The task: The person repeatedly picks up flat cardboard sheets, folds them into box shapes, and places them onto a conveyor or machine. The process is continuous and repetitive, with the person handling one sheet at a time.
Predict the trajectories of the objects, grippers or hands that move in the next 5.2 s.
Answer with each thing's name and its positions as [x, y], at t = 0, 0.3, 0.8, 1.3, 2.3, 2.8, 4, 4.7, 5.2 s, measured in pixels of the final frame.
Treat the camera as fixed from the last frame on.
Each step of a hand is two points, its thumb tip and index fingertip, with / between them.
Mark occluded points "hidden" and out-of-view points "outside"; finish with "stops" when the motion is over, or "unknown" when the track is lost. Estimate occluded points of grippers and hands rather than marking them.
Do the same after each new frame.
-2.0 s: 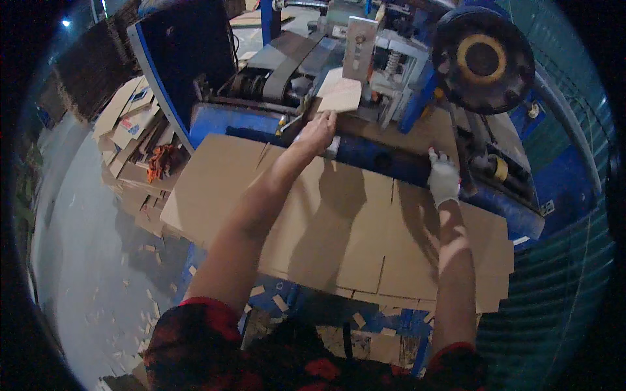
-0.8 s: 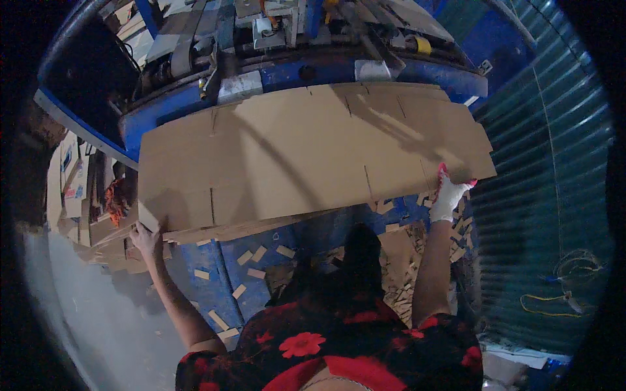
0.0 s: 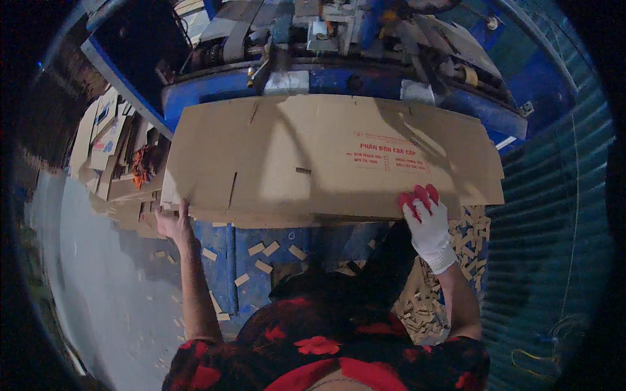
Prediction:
brown cardboard box blank: [313, 158] [322, 161] [352, 111] [347, 91] hidden hidden hidden hidden hidden
brown cardboard box blank: hidden [343, 170] [343, 170] [343, 170] [324, 155] [332, 156] [358, 124] [354, 72] hidden
left hand: [178, 200]/[166, 204] [191, 190]/[186, 178] [290, 127]/[304, 103] [305, 107]/[313, 81] [183, 199]/[164, 190] [172, 192]/[152, 191] [264, 159]/[273, 129] [284, 87]/[294, 67] [241, 125]/[236, 117]
right hand: [413, 221]/[404, 203] [430, 222]/[422, 209] [414, 156]/[404, 143] [412, 127]/[400, 117] [441, 197]/[457, 171] [472, 202]/[485, 202] [430, 179]/[421, 159] [411, 111]/[402, 95] [434, 139]/[443, 116]

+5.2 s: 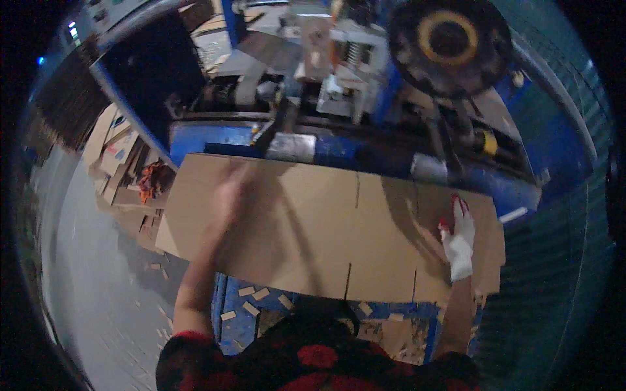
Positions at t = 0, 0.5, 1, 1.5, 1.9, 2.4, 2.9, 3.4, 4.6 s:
brown cardboard box blank: [328, 230] [351, 259] [350, 257] [349, 227] [360, 170] [361, 116] [356, 91] hidden hidden
brown cardboard box blank: hidden [337, 236] [337, 236] [337, 236] [337, 236] [337, 236] [337, 236] [291, 234] [351, 274]
left hand: [242, 181]/[239, 170] [170, 228]/[157, 221] [170, 234]/[166, 220] [239, 244]/[243, 219] [273, 186]/[280, 162] [297, 124]/[300, 104] [298, 130]/[298, 107] [184, 237]/[166, 227] [172, 248]/[168, 232]
right hand: [438, 221]/[452, 198] [466, 322]/[485, 326] [410, 325]/[430, 306] [406, 289]/[395, 268] [414, 216]/[402, 201] [418, 153]/[410, 131] [416, 147]/[421, 131] [449, 276]/[471, 256] [479, 293]/[493, 280]

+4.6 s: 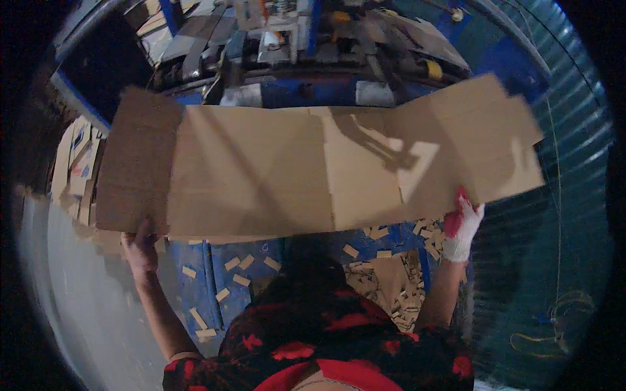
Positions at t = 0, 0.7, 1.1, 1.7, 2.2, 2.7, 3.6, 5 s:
brown cardboard box blank: [308, 171] [309, 121] [309, 72] hidden hidden hidden hidden hidden
brown cardboard box blank: hidden [297, 177] [297, 177] [297, 177] [306, 188] [294, 190] [307, 66] hidden
brown cardboard box blank: hidden hidden hidden hidden hidden [293, 128] [293, 128] [308, 167]
left hand: [147, 223]/[140, 209] [231, 169]/[230, 138] [236, 105]/[241, 82] [163, 207]/[146, 201] [160, 224]/[138, 225] [205, 221]/[195, 196] [245, 84]/[245, 64] [157, 212]/[157, 203]
right hand: [455, 195]/[466, 182] [366, 169]/[350, 154] [355, 110]/[339, 99] [403, 179]/[407, 156] [452, 226]/[454, 219] [347, 241]/[334, 219] [353, 83]/[339, 70] [445, 204]/[452, 203]

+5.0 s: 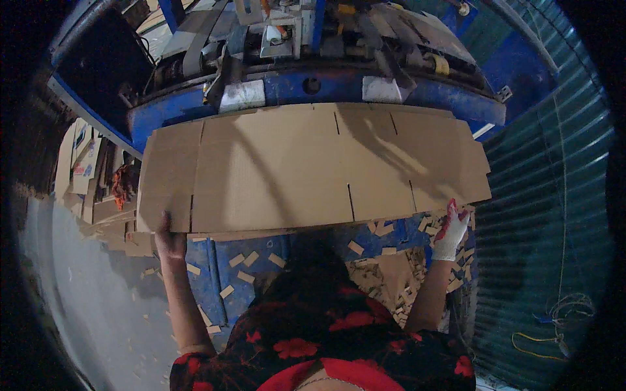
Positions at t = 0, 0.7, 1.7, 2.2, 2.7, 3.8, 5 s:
brown cardboard box blank: [313, 168] [304, 188] [311, 83] [241, 25] hidden hidden hidden
brown cardboard box blank: hidden [304, 123] [304, 123] [304, 123] [321, 169] [274, 163] [284, 32]
left hand: [160, 213]/[160, 203] [221, 230]/[216, 199] [239, 119]/[240, 95] [220, 131]/[216, 114] [161, 222]/[144, 220] [170, 215]/[167, 204] [258, 88]/[257, 70]
right hand: [452, 204]/[458, 202] [376, 247]/[363, 220] [370, 127]/[354, 112] [389, 108]/[387, 89] [450, 222]/[471, 212] [390, 224]/[376, 205] [371, 81]/[363, 64]

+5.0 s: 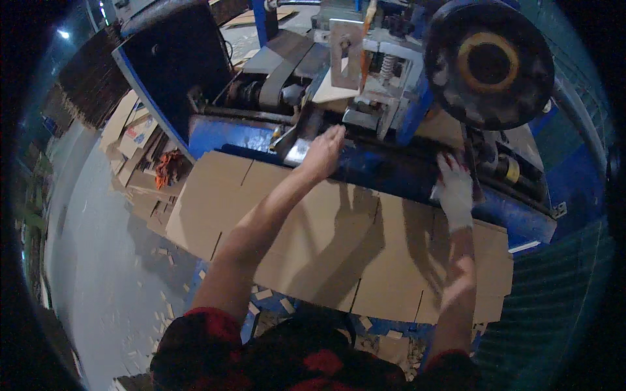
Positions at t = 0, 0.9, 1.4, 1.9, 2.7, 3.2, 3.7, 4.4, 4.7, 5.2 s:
brown cardboard box blank: [337, 244] [365, 276] [361, 261] [383, 193] hidden hidden hidden hidden hidden hidden
brown cardboard box blank: hidden [388, 200] [388, 200] [388, 200] [343, 248] [358, 269] [335, 272] [382, 175] [384, 121] [340, 61]
left hand: [331, 150]/[335, 130] [191, 234]/[174, 221] [266, 270]/[277, 248] [293, 199]/[299, 174] [198, 230]/[178, 217] [186, 224]/[173, 227] [232, 261]/[241, 241] [298, 185]/[312, 165] [325, 136]/[328, 114] [206, 223]/[187, 214]
right hand: [444, 181]/[442, 160] [465, 348]/[481, 344] [392, 326]/[386, 309] [409, 254]/[402, 236] [444, 310]/[468, 290] [476, 336]/[489, 334] [371, 328]/[364, 307] [429, 233]/[418, 213] [444, 173]/[432, 151] [435, 307]/[452, 285]

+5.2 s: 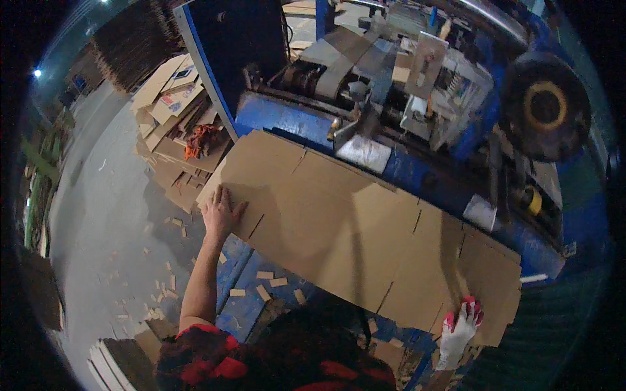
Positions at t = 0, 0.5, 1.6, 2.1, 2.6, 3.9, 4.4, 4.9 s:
brown cardboard box blank: [357, 239] [380, 265] [429, 183] [397, 76] hidden hidden hidden hidden
brown cardboard box blank: hidden [369, 244] [369, 244] [369, 244] [370, 258] [424, 203] [437, 120] hidden
left hand: [243, 201]/[223, 188] [227, 204]/[206, 188] [352, 174]/[367, 154] [312, 176]/[310, 161] [225, 212]/[202, 202] [343, 199]/[359, 177] [378, 149]/[382, 135] [230, 212]/[206, 198]
right hand: [449, 318]/[469, 299] [475, 358]/[486, 357] [443, 238]/[437, 218] [484, 252]/[498, 234] [473, 353]/[485, 359] [445, 265]/[443, 249] [479, 200]/[483, 181] [448, 347]/[483, 348]

